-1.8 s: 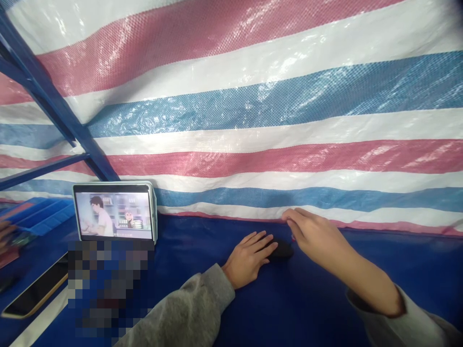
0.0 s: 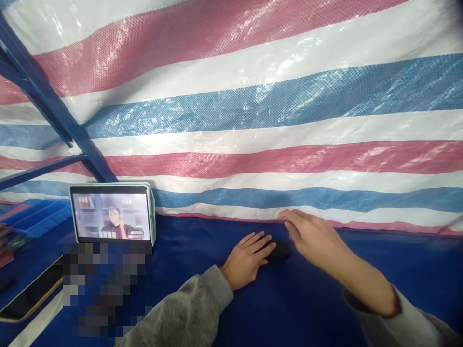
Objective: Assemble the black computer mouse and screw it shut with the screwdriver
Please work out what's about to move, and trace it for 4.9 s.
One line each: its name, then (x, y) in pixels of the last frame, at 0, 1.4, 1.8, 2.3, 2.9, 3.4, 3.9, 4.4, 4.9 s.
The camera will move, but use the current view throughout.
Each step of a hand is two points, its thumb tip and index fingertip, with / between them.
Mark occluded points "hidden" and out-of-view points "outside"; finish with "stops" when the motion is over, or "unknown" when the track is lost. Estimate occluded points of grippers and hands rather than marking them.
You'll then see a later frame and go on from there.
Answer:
black mouse base: (279, 249) (279, 249) (279, 249) (279, 249) (279, 249) (279, 249) (279, 249) (271, 249) (267, 251)
black mouse top shell: (279, 254) (279, 254) (279, 254) (279, 254) (279, 254) (279, 254) (279, 254) (270, 252) (267, 244)
red and blue screwdriver: hidden hidden hidden (290, 224) hidden hidden (291, 234) (288, 263) (278, 288)
right hand: (293, 226)/(282, 224) (293, 226)/(283, 224) (289, 222)/(283, 223) (296, 224)/(285, 221) (291, 223)/(282, 226) (292, 222)/(283, 221) (292, 221)/(283, 219) (291, 253)/(278, 252) (301, 292)/(284, 292)

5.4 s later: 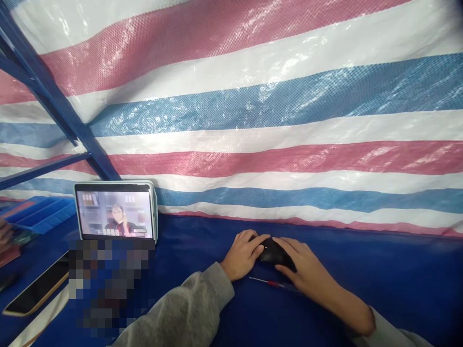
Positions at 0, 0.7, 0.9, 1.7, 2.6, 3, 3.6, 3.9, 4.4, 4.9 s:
black mouse top shell: (274, 253) (277, 251) (276, 245) (275, 235) (278, 232) stops
small circuit board: hidden hidden (272, 257) (272, 257) (277, 242) stops
left hand: (264, 247)/(270, 237) (268, 272)/(270, 237) (270, 267)/(268, 233) (267, 261)/(266, 249) (274, 249)/(273, 235) (271, 248)/(275, 233) (273, 251)/(273, 231) stops
right hand: (280, 263)/(273, 241) (282, 259)/(278, 241) (286, 248)/(280, 236) (289, 243)/(283, 232) (285, 252)/(283, 234) (287, 251)/(284, 234) (289, 249)/(285, 251) (289, 250)/(290, 262) (285, 252)/(283, 235) (286, 252)/(284, 235)

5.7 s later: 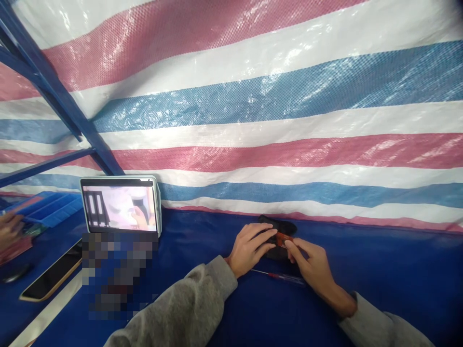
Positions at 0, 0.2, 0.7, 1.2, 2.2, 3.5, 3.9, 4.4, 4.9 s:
black mouse base: (278, 254) (278, 254) (278, 254) (278, 254) (278, 254) (274, 255) (276, 255) (276, 256) (276, 240)
black mouse top shell: (281, 226) (281, 226) (281, 226) (277, 229) (284, 229) (276, 246) (277, 246) (277, 247) (277, 235)
small circuit board: (280, 239) (279, 240) (276, 248) (274, 249) (274, 249) hidden hidden hidden hidden
left hand: (274, 246)/(277, 231) (274, 246)/(274, 233) (270, 252)/(270, 243) (270, 252)/(270, 242) (268, 241)/(265, 220) (274, 262)/(272, 224) (272, 262)/(272, 225) (273, 261)/(273, 227) (267, 238)/(267, 224)
right hand: (288, 243)/(293, 261) (295, 241)/(296, 256) (298, 239)/(290, 246) (296, 238)/(291, 234) (297, 230)/(292, 227) (283, 255)/(274, 235) (281, 255)/(273, 237) (280, 255)/(272, 238) (283, 243)/(279, 238)

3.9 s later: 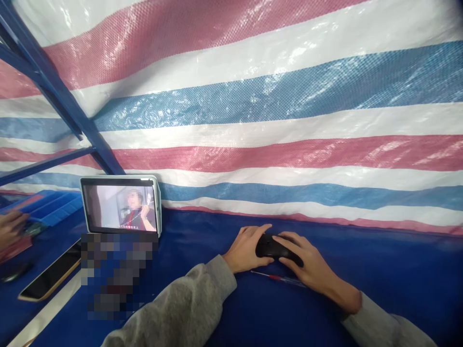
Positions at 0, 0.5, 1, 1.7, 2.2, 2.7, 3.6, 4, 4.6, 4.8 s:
black mouse base: (277, 257) (277, 258) (277, 242) stops
black mouse top shell: (279, 248) (278, 249) (278, 237) (279, 249) stops
red and blue screwdriver: (278, 278) (278, 278) (278, 278) (278, 278) (283, 234) (282, 229) (283, 227) (283, 228) (284, 231) (284, 232)
left hand: (272, 264)/(273, 226) (274, 262)/(274, 228) (268, 240)/(268, 226) (273, 248)/(279, 236) (264, 237)/(270, 236) (268, 238)/(267, 238) (264, 234)/(264, 235) (266, 237)/(265, 237) (268, 241)/(267, 241) (269, 242)/(268, 243)
right hand: (282, 257)/(274, 238) (281, 256)/(273, 239) (284, 245)/(280, 240) (300, 287)/(295, 282) (285, 230)/(290, 238) (288, 227)/(290, 230) (291, 224)/(291, 227) (291, 225)/(291, 229) (291, 229)/(290, 234) (291, 230)/(290, 235)

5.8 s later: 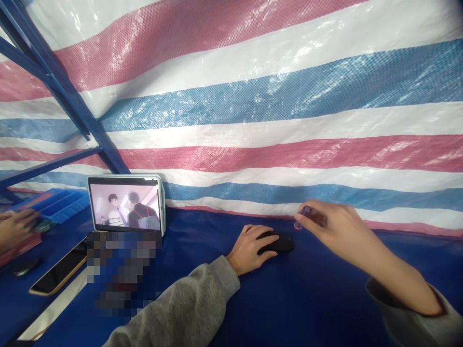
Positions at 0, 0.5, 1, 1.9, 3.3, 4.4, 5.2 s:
red and blue screwdriver: (301, 220) (296, 224) (299, 228) (299, 232) (298, 228) (302, 230) (300, 231)
right hand: (297, 215)/(303, 221) (295, 218)/(302, 227) (295, 215)/(299, 220) (298, 217)/(292, 218) stops

